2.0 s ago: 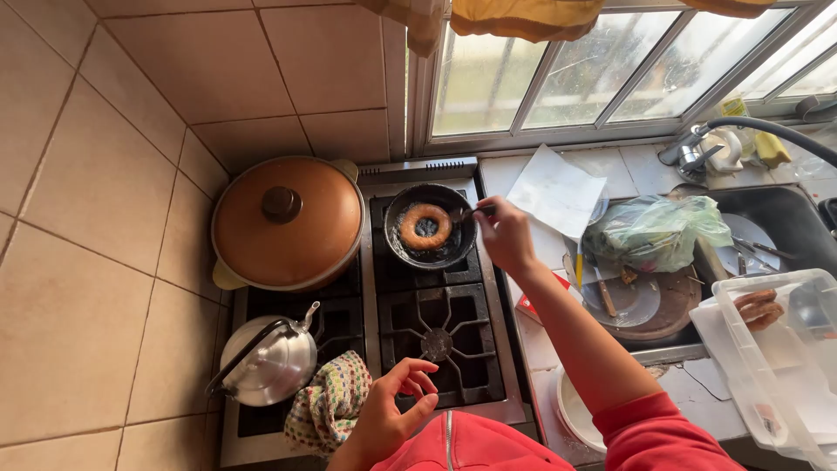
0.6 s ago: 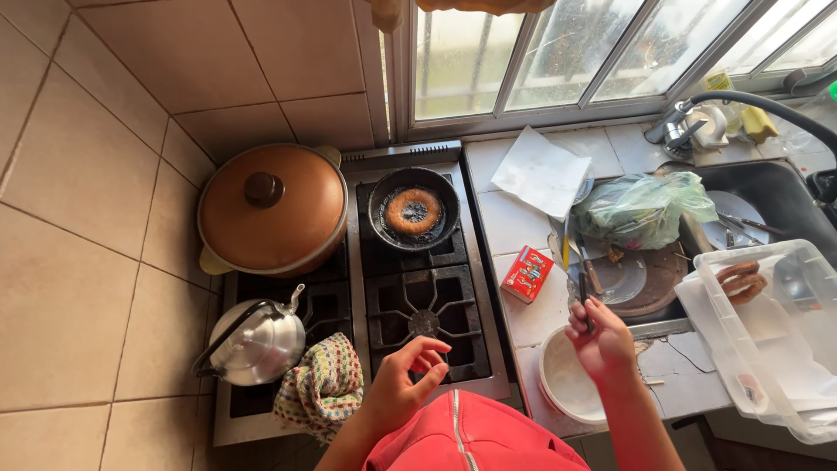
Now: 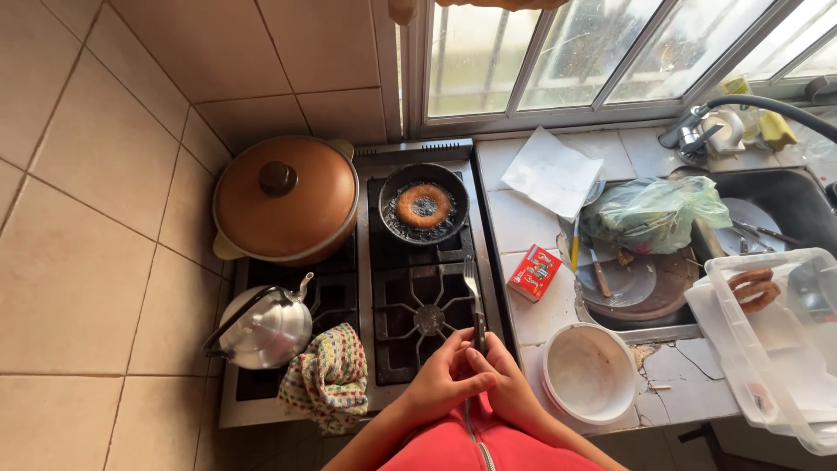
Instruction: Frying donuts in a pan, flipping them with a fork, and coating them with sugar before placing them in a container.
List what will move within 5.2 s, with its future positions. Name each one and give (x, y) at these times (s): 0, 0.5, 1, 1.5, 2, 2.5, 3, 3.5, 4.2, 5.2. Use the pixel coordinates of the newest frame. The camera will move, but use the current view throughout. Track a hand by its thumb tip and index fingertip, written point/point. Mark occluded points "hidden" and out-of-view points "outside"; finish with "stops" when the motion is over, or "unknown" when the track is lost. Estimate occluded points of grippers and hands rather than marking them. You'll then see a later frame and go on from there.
metal fork with black handle: (475, 300) (447, 306) stops

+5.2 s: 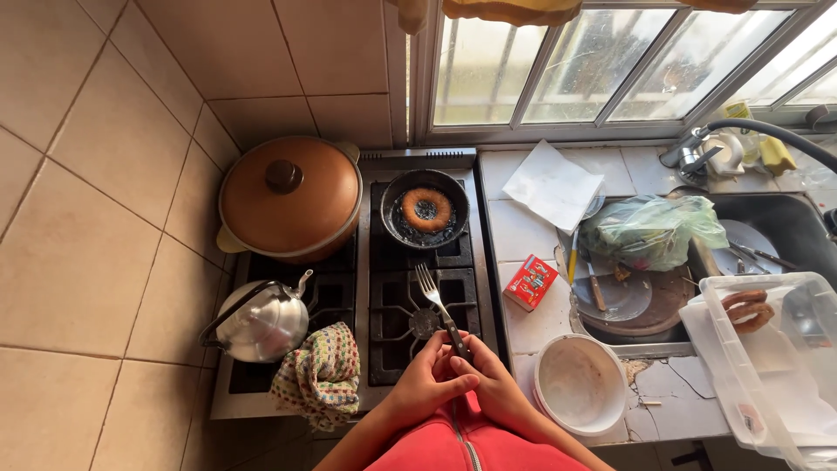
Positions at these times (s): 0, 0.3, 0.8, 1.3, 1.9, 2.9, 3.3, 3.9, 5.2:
metal fork with black handle: (442, 309) (443, 307) (443, 307) (447, 309) (446, 310) (448, 309) (449, 309) (449, 311) (458, 322)
left hand: (471, 378)/(468, 337) (472, 380)/(469, 338) (473, 382)/(469, 339) (475, 382)/(473, 341) (475, 383)/(472, 341) (477, 384)/(474, 341) (478, 384)/(475, 340) (478, 385)/(474, 342) (455, 357)/(464, 340)
right hand: (456, 357)/(445, 341) (456, 359)/(444, 341) (455, 358)/(445, 340) (458, 360)/(448, 343) (458, 360)/(448, 343) (460, 360)/(449, 344) (461, 361)/(449, 343) (460, 362)/(449, 344) (485, 372)/(481, 352)

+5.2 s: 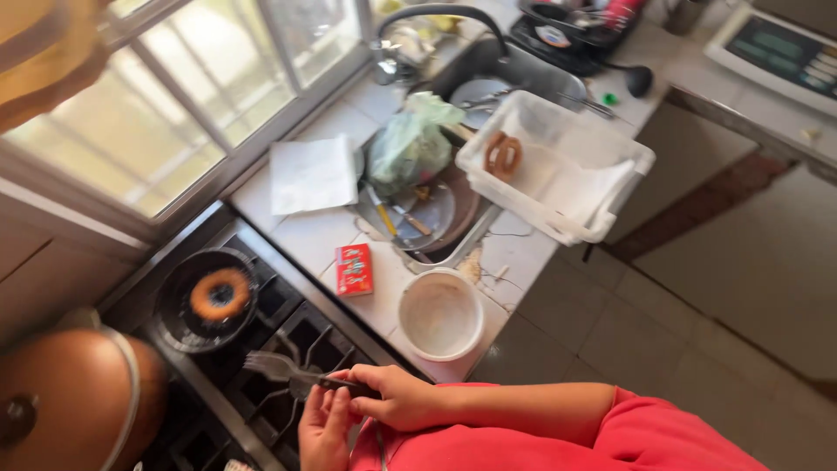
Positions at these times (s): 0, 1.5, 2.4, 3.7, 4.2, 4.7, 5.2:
metal fork with black handle: (309, 377) (308, 381) (314, 365) (332, 338) (343, 343) (348, 350) (298, 382)
small fried dough piece: (563, 224) (563, 224) (555, 207) hidden hidden hidden hidden
left hand: (342, 396)/(341, 373) (346, 392)/(341, 373) (354, 385)/(350, 365) (369, 363)/(368, 343) (374, 364)/(372, 344) (371, 361)/(370, 344) (327, 388)/(330, 374)
right hand: (349, 406)/(336, 391) (548, 206)/(556, 203) (555, 203)/(563, 202) (772, 419)/(828, 418) (548, 191)/(549, 188) (539, 157)/(539, 163) (382, 262)/(368, 247)

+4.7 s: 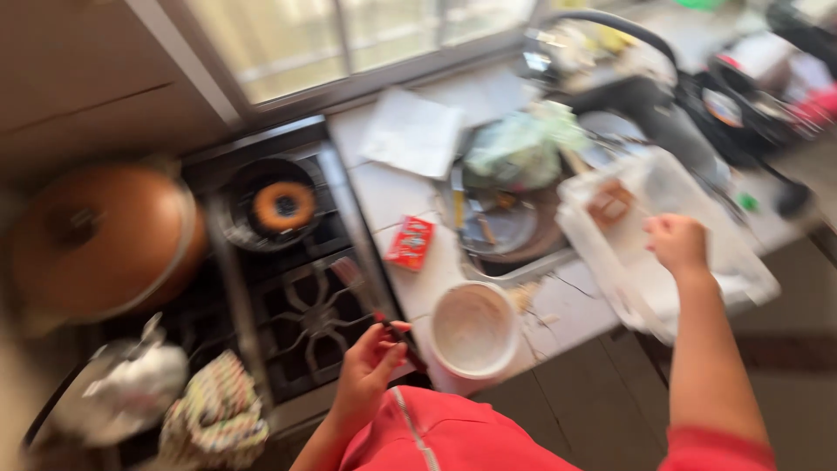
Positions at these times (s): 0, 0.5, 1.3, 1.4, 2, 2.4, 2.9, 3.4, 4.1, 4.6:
metal fork with black handle: (383, 321) (328, 325) (318, 194) (316, 194) (319, 180) (330, 154) (335, 153) (349, 171) (321, 180) (323, 188)
golden fried donut: (284, 205) (284, 205) (286, 206) (285, 206) (276, 200) (287, 171) (293, 170) (308, 183) (286, 189) (292, 198)
left hand: (400, 343)/(405, 326) (350, 346)/(357, 333) (290, 346)/(307, 337) (284, 345)/(301, 338) (278, 339)/(294, 334) (281, 335)/(296, 328) (279, 336)/(294, 330) (283, 339)/(298, 333) (297, 357)/(312, 349) (303, 375)/(318, 366)
right hand: (649, 228)/(644, 233) (451, 255)/(447, 235) (316, 186)/(318, 184) (320, 186)/(319, 185) (347, 166)/(338, 167) (363, 140)/(353, 141) (370, 139)/(358, 139) (382, 162)/(371, 160) (365, 174)/(354, 172) (365, 183)/(354, 181)

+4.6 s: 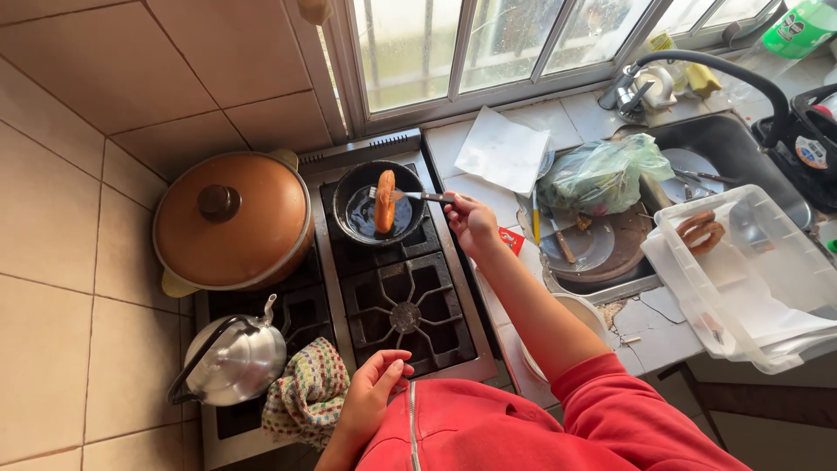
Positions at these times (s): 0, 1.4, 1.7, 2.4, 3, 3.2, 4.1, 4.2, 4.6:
metal fork with black handle: (415, 195) (546, 189) (572, 200) (624, 361) stops
golden fried donut: (385, 201) (512, 161) stops
right hand: (458, 193)/(446, 191) (565, 192)/(562, 189) (599, 214)/(596, 210) (608, 395)/(616, 396) outside outside outside outside outside

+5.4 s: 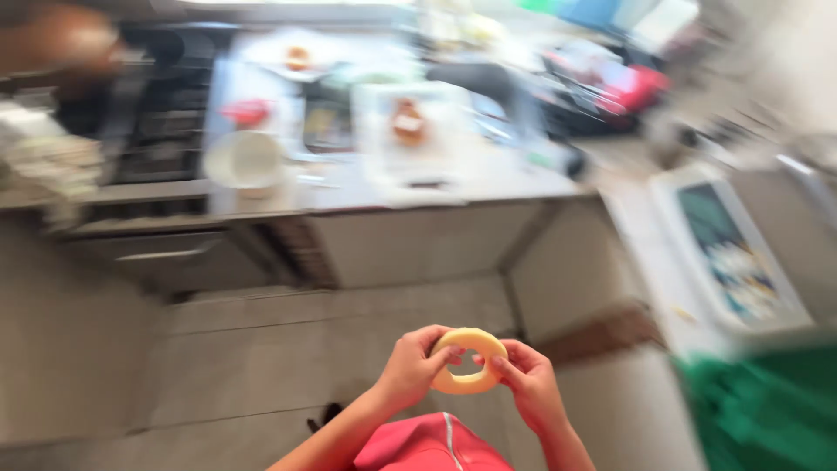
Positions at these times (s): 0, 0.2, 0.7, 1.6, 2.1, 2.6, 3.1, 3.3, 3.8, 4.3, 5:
metal fork with black handle: (307, 196) (307, 196) (307, 196) (307, 196) (307, 196) (317, 199) (301, 50) (305, 29) (319, 52) (321, 63) (280, 99)
golden fried donut: (297, 59) (297, 59) (297, 59) (297, 59) (297, 59) (297, 59) (297, 59) (297, 59) (309, 66) (321, 73) (274, 117)
pale dough ring: (467, 361) (291, 306) (132, 118) (166, 58) stops
left hand: (454, 347)/(461, 338) (271, 296)/(272, 284) (116, 113)/(110, 103) (119, 20)/(115, 14) (87, 131)/(88, 124) (99, 103)/(110, 91) (136, 126)/(143, 115) (148, 146)/(157, 137) (137, 125)/(143, 119) (138, 130)/(147, 123) (138, 122)/(151, 118)
right hand: (496, 355)/(486, 344) (322, 295)/(321, 286) (158, 113)/(160, 105) (167, 31)/(166, 25) (284, 115)/(293, 123) (320, 219)/(335, 221) (325, 68)/(327, 70) (327, 43)/(329, 46) (341, 54)/(338, 62) (344, 69)/(339, 73) (319, 113)/(312, 118)

